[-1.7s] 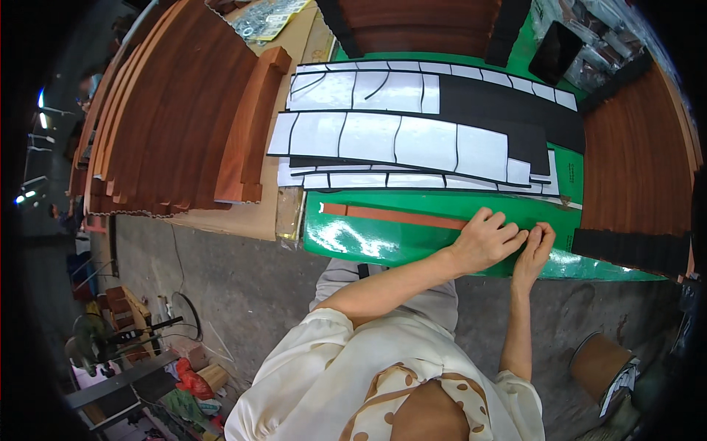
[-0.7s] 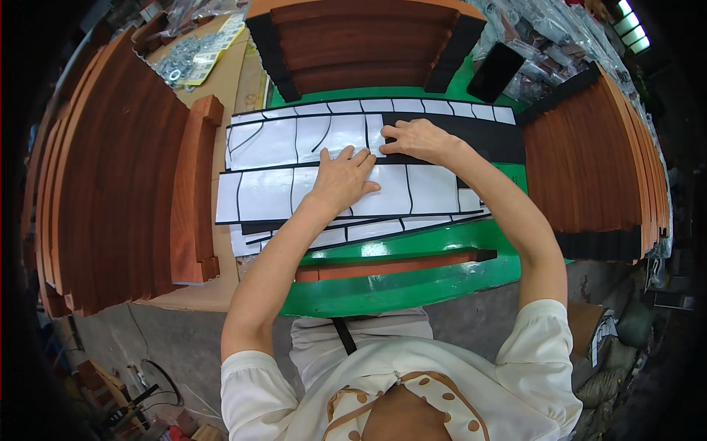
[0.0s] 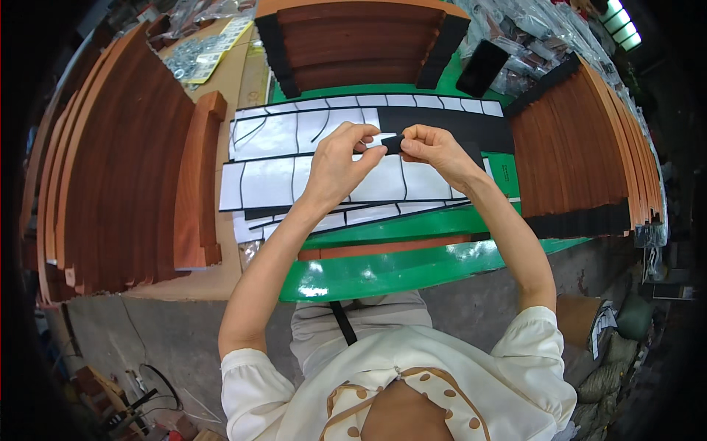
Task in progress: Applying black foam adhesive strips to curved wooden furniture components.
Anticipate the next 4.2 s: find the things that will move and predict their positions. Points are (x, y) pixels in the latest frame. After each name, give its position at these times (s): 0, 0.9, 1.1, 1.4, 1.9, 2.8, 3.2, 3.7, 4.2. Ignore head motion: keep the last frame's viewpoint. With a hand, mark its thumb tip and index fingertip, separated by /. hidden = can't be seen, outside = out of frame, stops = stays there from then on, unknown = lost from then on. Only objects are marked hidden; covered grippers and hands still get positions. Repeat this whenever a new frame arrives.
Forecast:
small black foam pad: (392, 144) (313, 248) (321, 256) (310, 245) (314, 241) (319, 310) (338, 277) (327, 266) (324, 267)
small black foam pad: hidden (322, 242) (331, 251) (338, 255) (301, 313) (263, 324) (266, 314) (287, 311) (289, 310)
left hand: (376, 153)/(372, 133) (309, 255)/(315, 245) (310, 261)/(318, 250) (306, 252)/(310, 247) (309, 254)/(303, 246) (306, 304)/(316, 301) (288, 275)/(280, 250) (315, 274)/(306, 258) (319, 276)/(310, 260)
right hand: (401, 142)/(403, 147) (341, 252)/(335, 216) (338, 255)/(335, 218) (348, 255)/(349, 233) (316, 302)/(308, 297) (336, 305)/(323, 302) (353, 285)/(345, 273) (338, 275)/(331, 260) (338, 275)/(329, 261)

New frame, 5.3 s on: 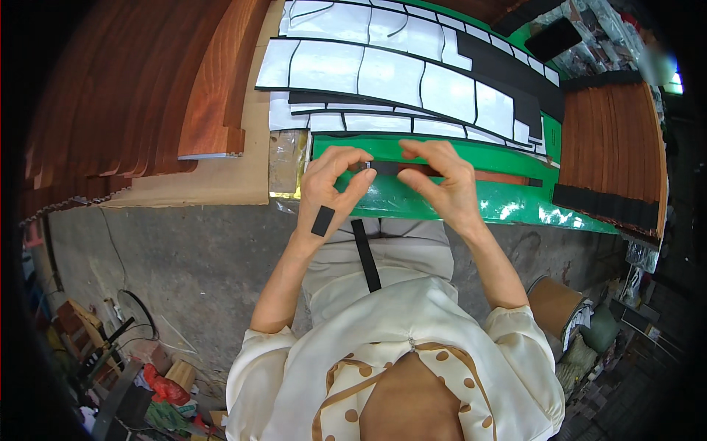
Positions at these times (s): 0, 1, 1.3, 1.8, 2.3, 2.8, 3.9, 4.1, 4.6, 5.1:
curved reddish wooden piece: (458, 173) (466, 185) (448, 167) (441, 180) stops
curved reddish wooden piece: (222, 72) (222, 72) (222, 72) (222, 72) (225, 46) (421, 99) (473, 171) (473, 167) (471, 175) (471, 175)
small black foam pad: (386, 169) (374, 189) hidden hidden hidden hidden hidden hidden hidden hidden
small black foam pad: (323, 220) (321, 229) (344, 238) (230, 200) (253, 185) (264, 314) (347, 227) (370, 212) (426, 175) (421, 174)
left hand: (368, 174)/(364, 161) (364, 193)/(349, 170) (358, 196)/(352, 163) (226, 153)/(192, 145) (246, 135)/(228, 118) (232, 218)/(208, 205) (380, 171)/(389, 141) (378, 168)/(371, 122) (387, 185)/(384, 141) (405, 180)/(405, 174)
right hand: (404, 175)/(403, 153) (531, 178)/(544, 167) (520, 184)/(521, 174) (529, 180)/(530, 169) (513, 177)/(511, 168) (484, 152)/(495, 134) (370, 227)/(354, 219) (371, 222)/(362, 215) (429, 189)/(431, 175) (430, 174)/(435, 167)

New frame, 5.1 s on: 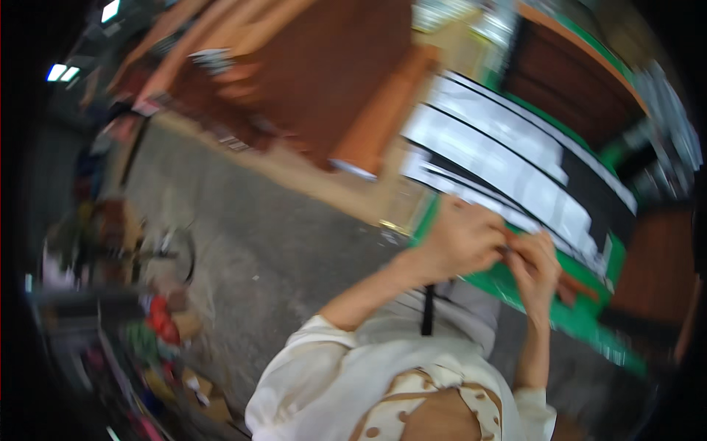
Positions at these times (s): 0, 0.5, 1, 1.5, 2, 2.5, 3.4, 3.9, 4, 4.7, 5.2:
curved reddish wooden piece: (530, 256) (530, 256) (530, 256) (530, 256) (530, 256) (539, 263) (539, 261) (539, 260) (539, 260) (538, 259) (547, 266)
small black foam pad: (504, 251) (512, 240) (517, 239) (510, 253) (542, 248) (507, 244) (494, 236) stops
left hand: (491, 251)/(494, 245) (501, 236)/(503, 237) (500, 238)/(494, 234) (500, 250)/(493, 248) (445, 214)/(445, 185) (479, 243)/(482, 225) unknown
right hand: (510, 255)/(515, 250) (521, 246)/(519, 239) (520, 245)/(524, 237) (516, 254)/(519, 245) (531, 258)/(542, 245) (504, 256)/(511, 239) (498, 253)/(500, 237) (498, 253)/(500, 235) (497, 253)/(500, 236) (500, 254)/(507, 231) (500, 249)/(507, 237)

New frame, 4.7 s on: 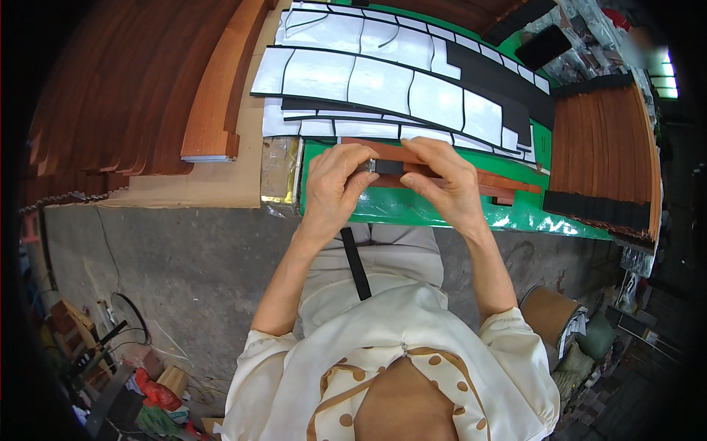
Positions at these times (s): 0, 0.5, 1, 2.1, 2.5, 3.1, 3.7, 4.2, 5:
curved reddish wooden piece: (453, 172) (468, 178) (470, 177) (462, 176) stops
small black foam pad: (388, 168) (389, 168) (388, 167) (379, 164) (364, 165) (396, 168) stops
small black foam pad: hidden hidden hidden hidden hidden hidden (529, 119) (538, 172) (530, 215)
left hand: (371, 174)/(370, 156) (370, 173)/(373, 155) (373, 173)/(373, 156) (363, 165)/(360, 156) (348, 160)/(346, 159) (481, 155)/(482, 142) (493, 144)/(494, 134) (534, 167)/(535, 160) (526, 212)/(529, 202)
right hand: (402, 180)/(401, 152) (400, 175)/(404, 158) (399, 173)/(404, 161) (534, 184)/(538, 175) (524, 183)/(526, 176) (497, 131)/(498, 127) (527, 121)/(524, 114) (541, 178)/(539, 165) (532, 218)/(524, 208)

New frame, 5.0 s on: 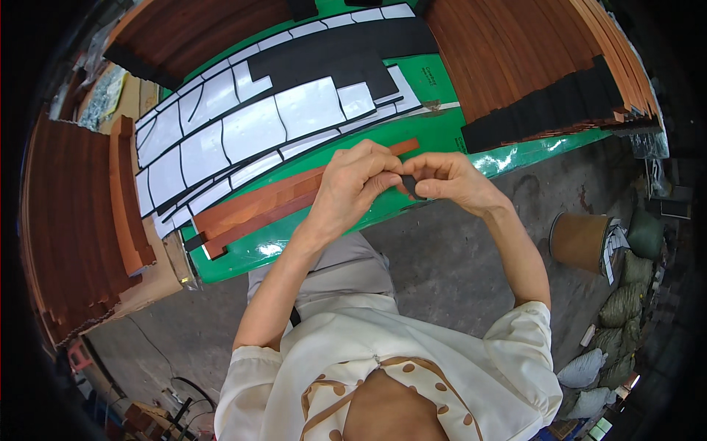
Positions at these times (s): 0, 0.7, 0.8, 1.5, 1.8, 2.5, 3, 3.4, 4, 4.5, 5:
small black foam pad: (410, 185) (400, 154) (398, 153) (392, 151) (391, 152) (397, 147) (398, 147) (399, 147) (403, 145) (411, 147) hidden
left hand: (398, 185)/(397, 170) (384, 167)/(374, 150) (386, 164)/(377, 151) (387, 164)/(377, 150) (386, 164)/(377, 150) (386, 159)/(381, 147) (383, 160)/(380, 149) (386, 158)/(380, 148) (382, 163)/(391, 148) (384, 166)/(395, 151) (208, 254)/(211, 245)
right hand: (413, 188)/(402, 178) (407, 160)/(404, 143) (406, 156)/(403, 140) (402, 157)/(399, 144) (402, 156)/(398, 143) (411, 151)/(407, 131) (416, 148)/(418, 134) (417, 149)/(419, 135) (406, 148)/(408, 129) (426, 129)/(416, 119) (429, 144)/(423, 138)

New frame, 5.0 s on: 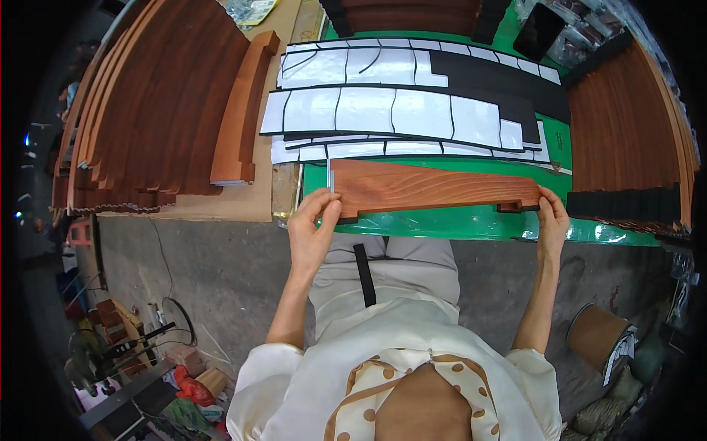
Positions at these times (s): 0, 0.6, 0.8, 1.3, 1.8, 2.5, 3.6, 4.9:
curved reddish wooden piece: (436, 189) (427, 196) (421, 192) (420, 182) (418, 176) stops
curved reddish wooden piece: (240, 108) (240, 108) (240, 108) (240, 108) (242, 106) (251, 109) (429, 185) (429, 185)
left hand: (329, 200)/(331, 194) (328, 208)/(322, 188) (323, 205)/(318, 185) (324, 202)/(309, 175) (239, 169)/(233, 157) (199, 205)/(200, 204) (338, 144)/(338, 112) (384, 93)/(396, 98)
right hand: (543, 195)/(538, 187) (526, 204)/(528, 193) (521, 201)/(524, 189) (524, 194)/(533, 178) (535, 199)/(537, 183) (493, 198)/(488, 183) (476, 109)/(470, 90) (407, 89)/(395, 82)

